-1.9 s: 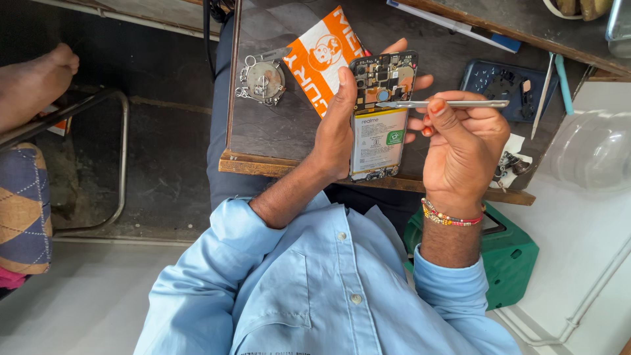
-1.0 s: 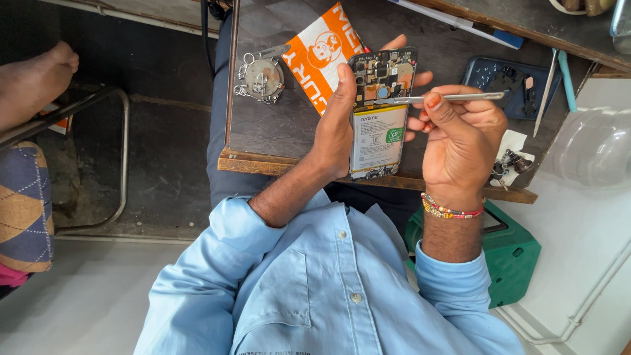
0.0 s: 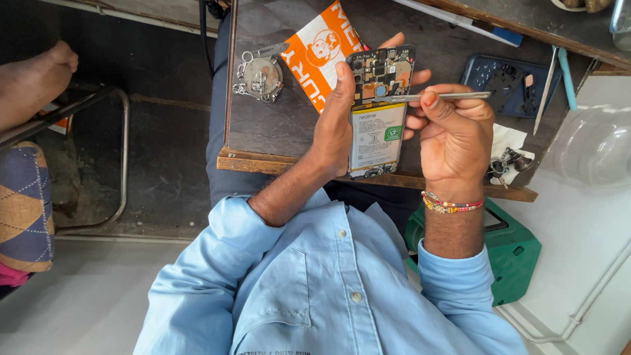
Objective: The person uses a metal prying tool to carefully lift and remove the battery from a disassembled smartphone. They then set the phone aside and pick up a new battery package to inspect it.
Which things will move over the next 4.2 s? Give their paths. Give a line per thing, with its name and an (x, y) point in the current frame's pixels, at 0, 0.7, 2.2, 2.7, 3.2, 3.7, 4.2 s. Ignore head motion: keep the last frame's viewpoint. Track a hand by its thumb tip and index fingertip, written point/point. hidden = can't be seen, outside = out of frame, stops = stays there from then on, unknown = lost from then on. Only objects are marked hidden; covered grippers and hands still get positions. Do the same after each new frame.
flat metal prying tool: (433, 97) (430, 95) (496, 117) (461, 111) (409, 107) (451, 107) (443, 116)
left hand: (331, 68)/(392, 44) (333, 66)/(393, 43) (330, 62)/(394, 38) (334, 67)/(395, 45) (339, 74)/(397, 49) (343, 79)/(400, 52) (356, 84)/(405, 59)
right hand: (433, 96)/(431, 94) (434, 91)/(433, 91) (505, 112)/(491, 110) (437, 109)/(432, 111) (399, 101)/(411, 89) (409, 103)/(417, 99) (414, 105)/(414, 109)

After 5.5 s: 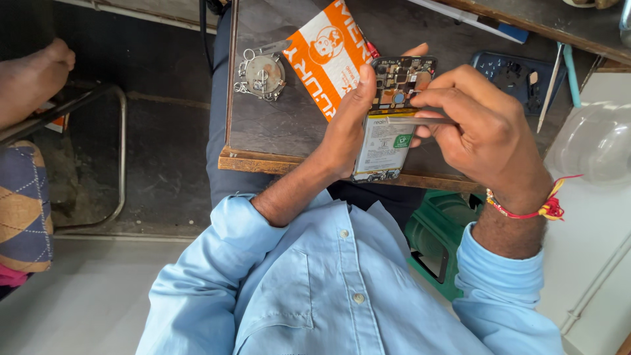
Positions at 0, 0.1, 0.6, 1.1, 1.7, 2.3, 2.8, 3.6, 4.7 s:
opened smartphone with exposed battery: (391, 119) (389, 119) (386, 102) (383, 115) (360, 146) (360, 142) (360, 148) (363, 151) (352, 140)
flat metal prying tool: (434, 120) (434, 118) (476, 140) (470, 124) (453, 88) (505, 178) (463, 168) (455, 171) (414, 205)
left hand: (359, 69)/(416, 51) (352, 64)/(413, 47) (331, 57)/(391, 29) (288, 89)/(402, 56) (292, 77)/(400, 67) (317, 103)/(391, 62) (321, 119)/(400, 70) (329, 131)/(407, 77) (316, 126)/(386, 67)
right hand: (440, 113)/(420, 98) (435, 109)/(417, 94) (476, 138)/(448, 145) (446, 134)/(436, 116) (439, 100)/(409, 95) (494, 199)/(453, 175) (453, 170)/(464, 157) (442, 169)/(450, 162) (403, 201)/(415, 203)

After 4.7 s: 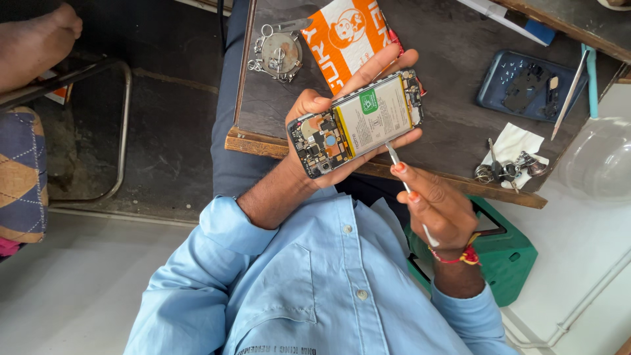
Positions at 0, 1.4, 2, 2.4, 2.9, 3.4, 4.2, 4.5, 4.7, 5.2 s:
opened smartphone with exposed battery: (355, 123) (356, 147) (353, 149) (354, 149) (356, 144) (359, 144) (365, 144) (369, 123) (370, 108) (383, 88)
left hand: (320, 104)/(395, 52) (330, 122)/(408, 72) (335, 120)/(403, 76) (335, 121)/(404, 76) (334, 121)/(404, 76) (338, 116)/(407, 81) (348, 113)/(405, 87) (297, 66)/(406, 81) (267, 87)/(392, 52) (285, 60)/(401, 48)
right hand: (401, 191)/(413, 191) (390, 139)/(396, 115) (375, 138)/(378, 126) (383, 128)/(384, 116) (374, 130)/(384, 126) (383, 117)/(394, 114) (393, 111)/(400, 114) (417, 94)/(418, 98) (419, 88)/(415, 89) (426, 81)/(431, 77)

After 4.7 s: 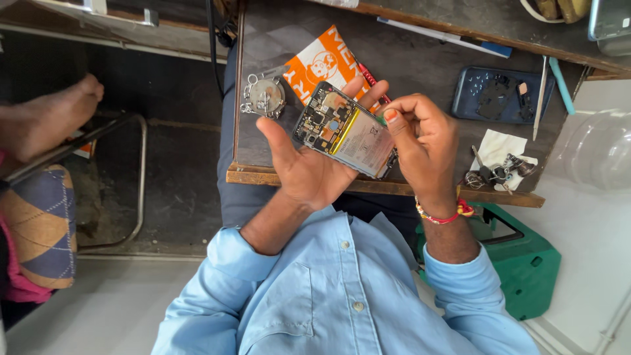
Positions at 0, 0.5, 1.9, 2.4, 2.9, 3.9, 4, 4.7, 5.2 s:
opened smartphone with exposed battery: (347, 131) (355, 113) (344, 105) (338, 210) (343, 229) (349, 239) (349, 240) (348, 238) (342, 227)
left hand: (254, 123)/(359, 83) (267, 99)/(365, 79) (272, 87)/(347, 64) (293, 152)/(351, 137) (315, 171)/(364, 177) (327, 186)/(374, 193) (327, 188)/(374, 195) (332, 188)/(381, 198) (308, 175)/(366, 175)
right hand: (389, 109)/(387, 111) (392, 103)/(396, 100) (383, 98)/(382, 91) (358, 219)/(371, 223) (365, 244)/(378, 246) (370, 261)/(384, 265) (370, 263)/(386, 268) (370, 266)/(381, 268) (366, 244)/(378, 248)

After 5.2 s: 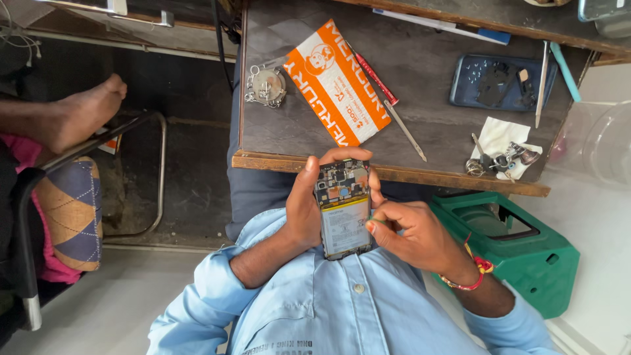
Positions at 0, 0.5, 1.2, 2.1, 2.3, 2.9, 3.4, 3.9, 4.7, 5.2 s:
opened smartphone with exposed battery: (344, 209) (315, 164) (323, 73) (330, 55) (328, 77) (331, 80) (335, 82) (328, 79) (319, 79) (327, 56)
left hand: (309, 156)/(366, 155) (241, 133)/(289, 105) (252, 42)/(298, 2) outside (273, 20)/(362, 26) (276, 66)/(361, 24) (278, 70)/(363, 26) (259, 42)/(358, 20) (222, 72)/(339, 23) outside
right hand: (369, 228)/(381, 232) (374, 167)/(371, 150) (353, 56)/(352, 48) (353, 73)/(370, 75) (352, 89)/(367, 94) (360, 86)/(375, 101) (358, 83)/(371, 102) (359, 84)/(374, 99) (371, 72)/(370, 60) (357, 66)/(370, 57)

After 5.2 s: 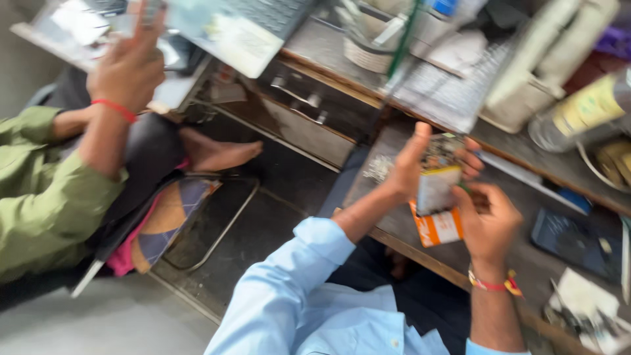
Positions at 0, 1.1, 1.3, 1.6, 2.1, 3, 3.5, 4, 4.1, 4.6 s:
opened smartphone with exposed battery: (440, 175) (447, 180) (451, 184) (454, 190) (476, 182) (470, 189) stops
left hand: (419, 120)/(473, 146) (427, 113)/(469, 139) (437, 116)/(470, 139) (445, 125)/(474, 153) (482, 222)/(460, 209) (474, 207)/(458, 215) (472, 208)/(455, 215) (469, 208)/(453, 217) (469, 209)/(453, 218) (470, 215)/(455, 214)
right hand: (457, 187)/(466, 186) (466, 199)/(478, 195) (497, 194)/(475, 180) (494, 192)/(438, 181) (496, 200)/(457, 184) (493, 200)/(449, 210) (492, 201)/(449, 196) (492, 201)/(450, 193) (493, 200)/(451, 193) (495, 190)/(452, 192)

